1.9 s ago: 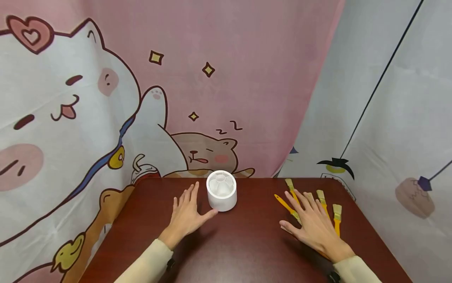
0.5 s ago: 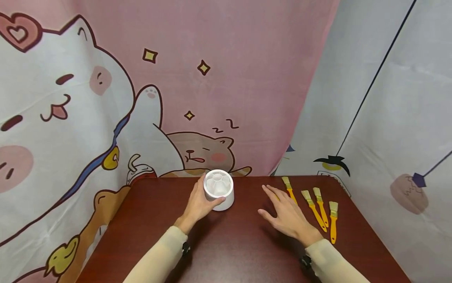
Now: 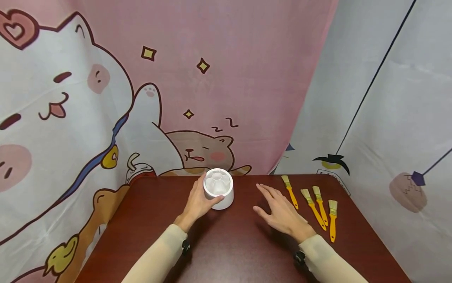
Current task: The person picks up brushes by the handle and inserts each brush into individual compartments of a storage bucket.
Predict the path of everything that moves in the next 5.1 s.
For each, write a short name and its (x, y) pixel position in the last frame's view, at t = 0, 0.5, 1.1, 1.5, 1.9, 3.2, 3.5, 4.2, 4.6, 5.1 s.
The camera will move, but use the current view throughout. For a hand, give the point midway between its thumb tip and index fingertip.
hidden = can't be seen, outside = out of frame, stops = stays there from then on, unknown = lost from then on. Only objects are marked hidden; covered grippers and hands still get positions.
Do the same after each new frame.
white round compartment bucket: (219, 189) (219, 190) (221, 193) (223, 195) (224, 197) (231, 208) stops
left hand: (219, 185) (220, 185) (221, 189) (223, 192) (224, 194) (231, 205) stops
right hand: (260, 197) (256, 196) (252, 197) (249, 199) (247, 200) (252, 210) (253, 212) (254, 213) (259, 209) (270, 205)

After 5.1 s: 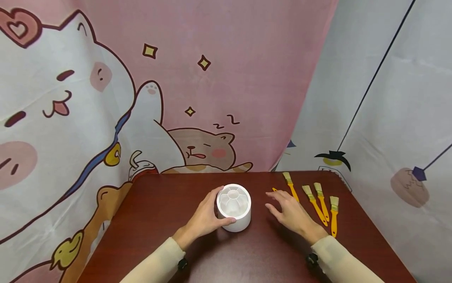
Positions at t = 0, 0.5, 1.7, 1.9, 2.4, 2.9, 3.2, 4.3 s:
yellow-handled paintbrush: (316, 239) (316, 239) (306, 234) (306, 234) (305, 233) (301, 229) (298, 226) (280, 214)
right hand: (272, 201) (282, 206) (301, 229) (300, 229) (299, 229) (295, 225) (292, 221) (278, 210)

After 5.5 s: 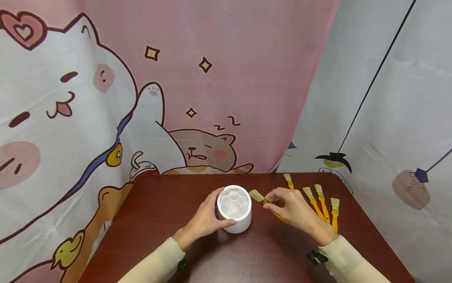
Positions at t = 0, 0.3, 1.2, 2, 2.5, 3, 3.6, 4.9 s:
yellow-handled paintbrush: (270, 207) (268, 207) (253, 201) (245, 201) (243, 204) (244, 207) (246, 211) (245, 212)
right hand: (270, 206) (268, 206) (257, 200) (250, 201) (249, 206) (250, 209) (251, 213) (254, 211)

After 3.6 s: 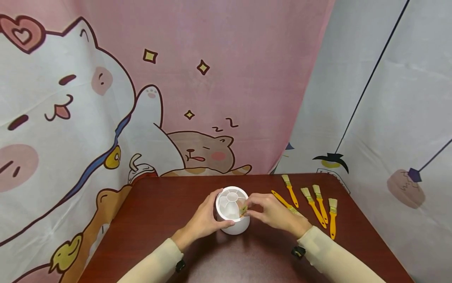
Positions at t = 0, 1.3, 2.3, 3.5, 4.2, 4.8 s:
yellow-handled paintbrush: (244, 211) (242, 211) (219, 208) stops
right hand: (249, 214) (252, 212) (270, 197) (292, 197) (293, 205) (291, 206)

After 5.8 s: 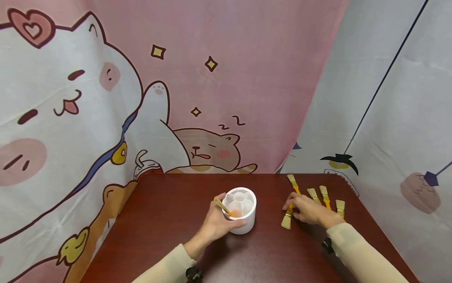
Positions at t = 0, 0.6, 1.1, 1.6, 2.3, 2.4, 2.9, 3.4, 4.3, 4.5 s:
yellow-handled paintbrush: (290, 209) (292, 210) (290, 213) (286, 215) (283, 211) (283, 210) (280, 208) (279, 205) (268, 197) (263, 196)
right hand: (293, 213) (291, 215) (289, 216) (286, 217) (284, 213) (283, 212) (280, 209) (278, 206) (268, 200) (264, 199)

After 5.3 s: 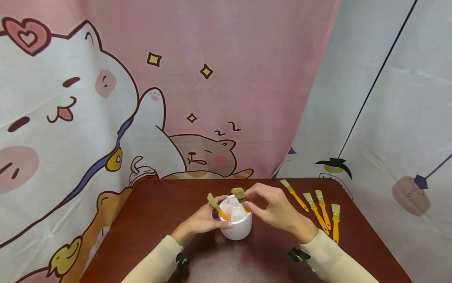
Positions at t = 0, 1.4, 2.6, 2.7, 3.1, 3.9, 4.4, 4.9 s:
yellow-handled paintbrush: (244, 203) (237, 214) (236, 218) (235, 217) (236, 217) (231, 216) stops
right hand: (249, 204) (244, 219) (242, 222) (242, 222) (246, 218) (262, 201) (273, 196) (280, 193)

